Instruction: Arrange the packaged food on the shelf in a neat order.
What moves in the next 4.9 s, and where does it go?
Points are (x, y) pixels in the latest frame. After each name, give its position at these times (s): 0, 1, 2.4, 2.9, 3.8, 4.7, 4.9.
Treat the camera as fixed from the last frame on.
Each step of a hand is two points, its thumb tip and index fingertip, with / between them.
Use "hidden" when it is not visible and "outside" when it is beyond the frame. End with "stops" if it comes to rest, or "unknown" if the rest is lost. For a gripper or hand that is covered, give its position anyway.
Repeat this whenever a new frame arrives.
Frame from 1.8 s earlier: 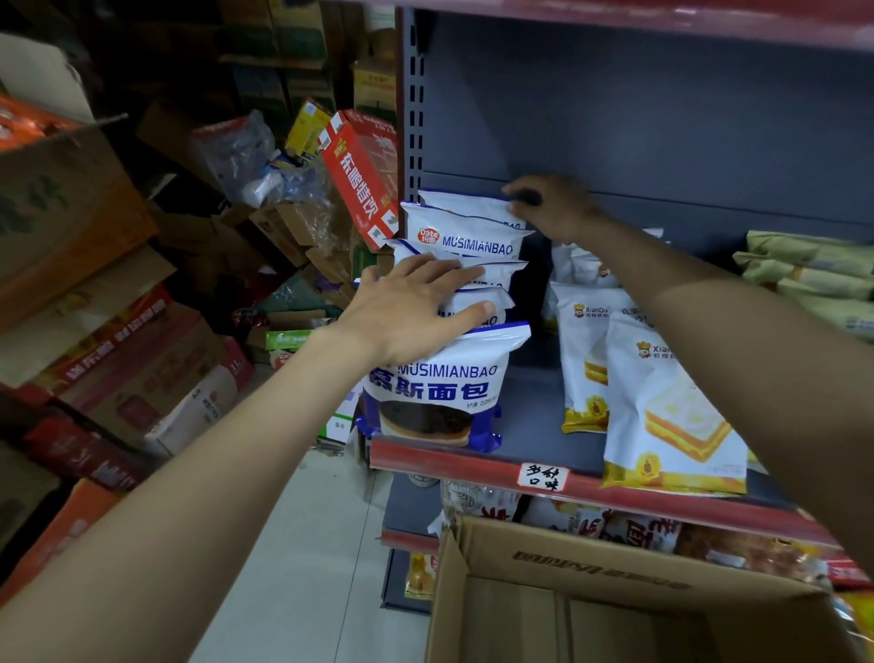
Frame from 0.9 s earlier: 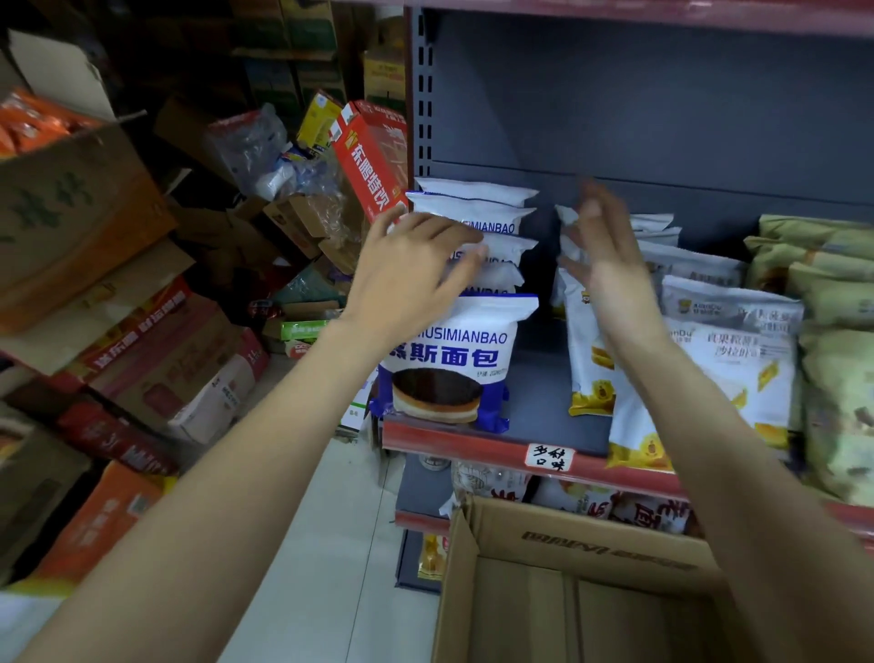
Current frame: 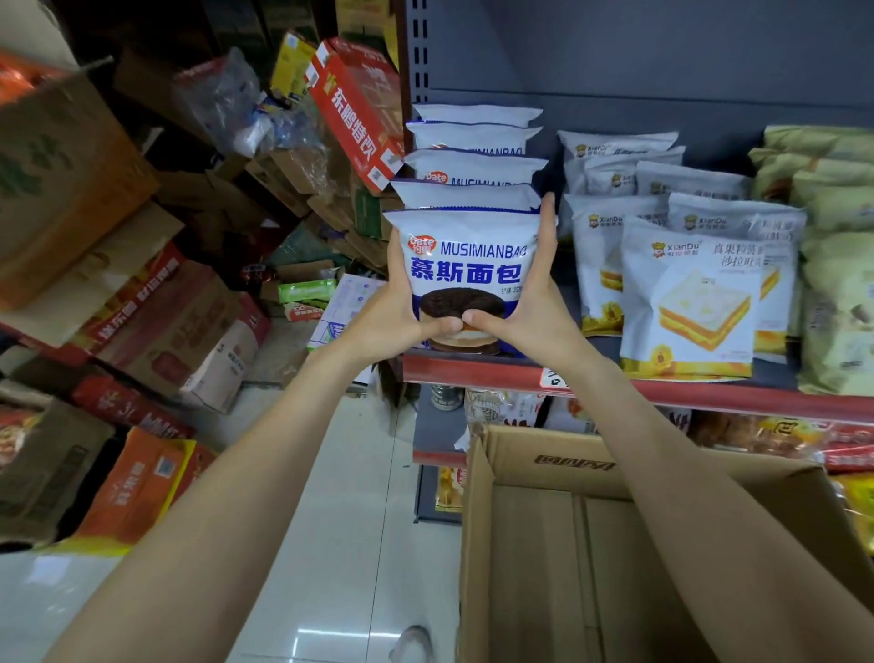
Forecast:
white pineapple toast bag: (691, 303) (708, 302) (658, 280) (635, 291) (649, 293) (620, 300) (610, 300)
white pineapple toast bag: (754, 253) (754, 253) (754, 253) (754, 253) (720, 231) (703, 212) (709, 211)
left hand: (466, 319)/(397, 223) (683, 340)/(626, 271) (657, 346)/(606, 220) (648, 324)/(571, 215) (662, 322)/(598, 201) (687, 196)/(667, 185) (678, 194)/(674, 173)
right hand: (462, 306)/(546, 193) (696, 352)/(754, 284) (656, 304)/(734, 220) (644, 284)/(669, 234) (710, 235)/(728, 218) (712, 210)/(721, 183) (717, 204)/(717, 177)

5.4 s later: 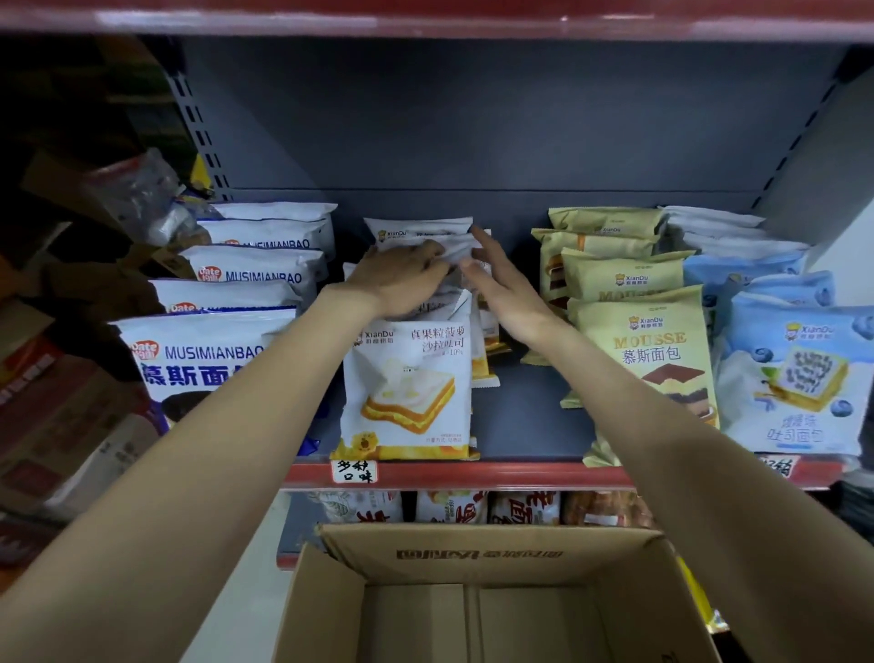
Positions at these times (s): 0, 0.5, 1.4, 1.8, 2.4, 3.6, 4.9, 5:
white pineapple toast bag: (408, 383) (411, 385) (415, 389) (414, 387) (414, 385) (426, 364) (423, 348) (426, 348)
white pineapple toast bag: (417, 228) (417, 228) (403, 230) (411, 224) (407, 233) (412, 207) stops
left hand: (442, 256)/(443, 248) (455, 298)/(450, 266) (449, 300)/(437, 274) (450, 293)/(436, 271) (450, 295)/(440, 260) (442, 409)/(357, 305) (437, 393)/(352, 288) (435, 403)/(371, 293)
right hand: (460, 260)/(467, 228) (459, 219)/(450, 203) (436, 231)/(436, 227) (441, 193)/(449, 192) (429, 216)/(436, 214) (433, 357)/(467, 282) (443, 336)/(484, 273) (465, 282)/(478, 253)

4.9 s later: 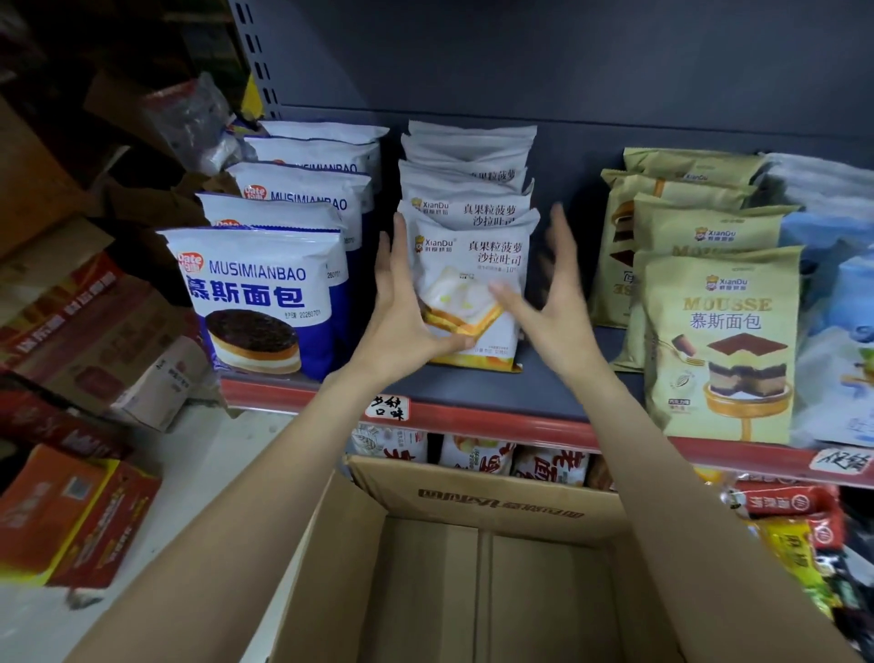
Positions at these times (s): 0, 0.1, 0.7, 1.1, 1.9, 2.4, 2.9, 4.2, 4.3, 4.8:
white pineapple toast bag: (467, 291) (470, 292) (462, 269) (461, 268) (454, 266) (444, 267) stops
yellow mousse bread bag: (721, 346) (721, 346) (721, 346) (721, 346) (721, 346) (721, 346) (699, 333) (620, 311) (623, 311) (642, 313)
yellow mousse bread bag: (694, 165) (694, 165) (694, 165) (694, 165) (694, 165) (694, 165) (694, 165) (694, 165) (694, 165) (690, 204)
left hand: (476, 339)/(398, 219) (473, 349)/(418, 225) (478, 346)/(442, 221) (460, 326)/(409, 213) (464, 333)/(412, 203) (530, 348)/(503, 278) (691, 406)/(651, 349) (646, 283)/(552, 219) (640, 289)/(551, 212) (678, 334)/(618, 198)
right hand: (491, 278)/(544, 214) (522, 221)/(539, 189) (526, 182)/(531, 185) (459, 320)/(513, 236) (456, 329)/(477, 208) (663, 455)/(687, 376) (725, 378)/(763, 328) (653, 273)/(680, 237) (694, 250)/(725, 214) (726, 153)/(719, 124)

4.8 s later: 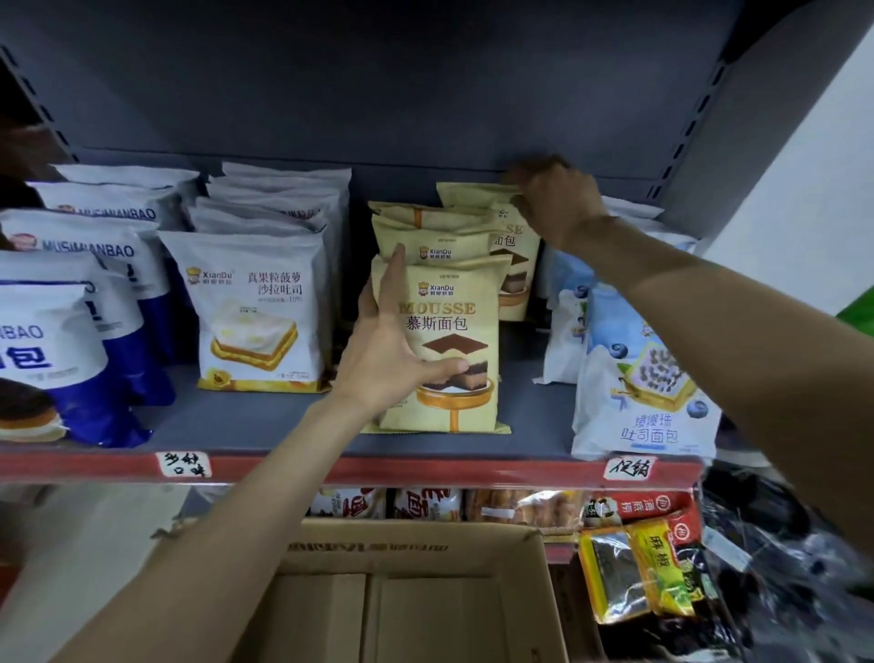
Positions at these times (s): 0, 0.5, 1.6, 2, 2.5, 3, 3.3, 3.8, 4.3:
yellow mousse bread bag: (440, 346) (440, 345) (444, 345) (441, 342) (438, 309) (436, 308) (439, 308) (434, 308) (430, 313)
yellow mousse bread bag: (498, 239) (503, 243) (423, 197) (431, 186) stops
left hand: (471, 364)/(398, 238) (470, 364)/(400, 240) (471, 367)/(409, 255) (462, 412)/(417, 282) (450, 373)/(405, 258) (428, 379)/(397, 257) (429, 373)/(403, 254) (436, 371)/(399, 249) (629, 415)/(561, 278)
right hand: (518, 194)/(512, 168) (506, 203)/(502, 194) (458, 217)/(464, 215) (481, 198)/(482, 206) (446, 324)/(513, 248) (445, 336)/(491, 255) (442, 364)/(490, 251) (441, 367)/(487, 257) (726, 430)/(777, 369)

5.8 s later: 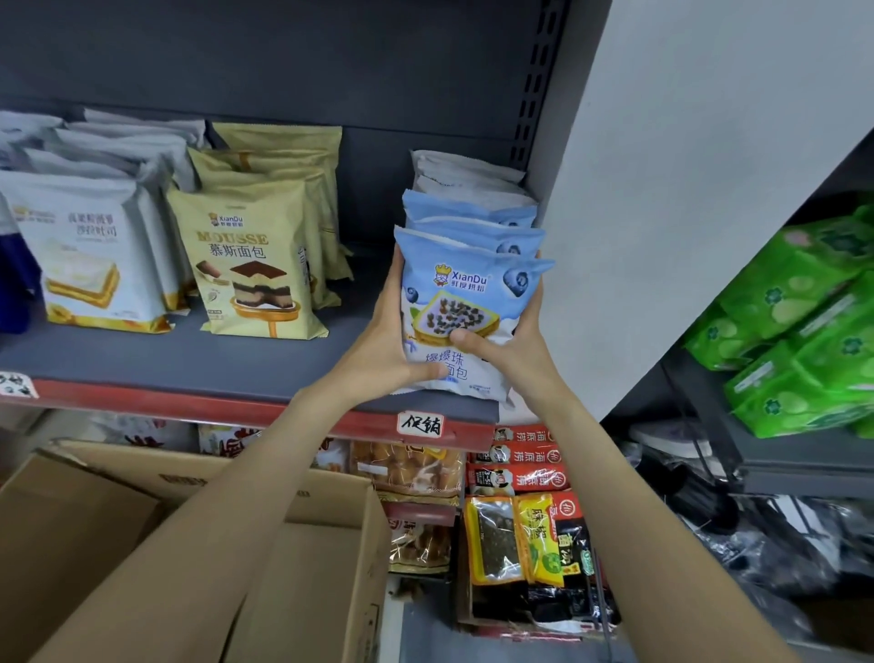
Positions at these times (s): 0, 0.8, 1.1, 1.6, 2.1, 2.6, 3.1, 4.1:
light blue blueberry toast bag: (462, 314) (461, 324) (458, 322) (457, 320) (450, 315) (433, 307) (425, 309) (423, 309)
white snack bag: (467, 168) (447, 167) (450, 168) (446, 169) (414, 161) (401, 151) (401, 151) (415, 151)
left hand: (460, 362)/(400, 244) (456, 387)/(458, 251) (457, 385)/(448, 255) (457, 384)/(448, 255) (453, 373)/(442, 253) (445, 357)/(384, 232) (428, 351)/(358, 244) (435, 340)/(364, 229)
right hand: (455, 340)/(505, 265) (465, 190)/(461, 163) (456, 186)/(463, 165) (478, 160)/(471, 166) (450, 142)/(438, 145) (464, 192)/(467, 176) (439, 180)/(444, 170) (481, 148)/(477, 147)

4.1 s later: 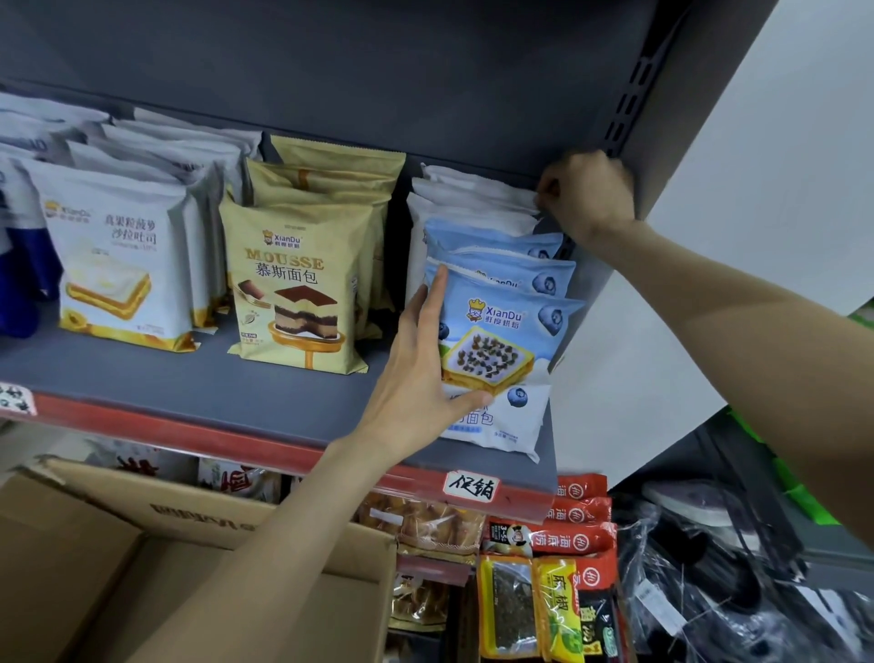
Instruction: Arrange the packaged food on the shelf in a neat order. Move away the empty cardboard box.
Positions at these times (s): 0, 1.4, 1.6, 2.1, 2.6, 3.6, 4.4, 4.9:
light blue blueberry toast bag: (492, 358) (461, 345) (461, 347) (452, 327) (452, 324) (445, 348) stops
empty open cardboard box: (191, 577) (191, 577) (191, 577) (191, 577) (191, 577) (191, 577) (191, 577) outside
left hand: (495, 392)/(443, 267) (459, 375)/(379, 267) (428, 422)/(377, 282) (443, 395)/(386, 258) (419, 395)/(417, 267) (357, 354)/(362, 286) outside outside
right hand: (550, 190)/(543, 188) (465, 357)/(530, 292) (440, 425)/(524, 322) (449, 411)/(483, 291) (451, 412)/(476, 290) (444, 401)/(471, 352) outside outside

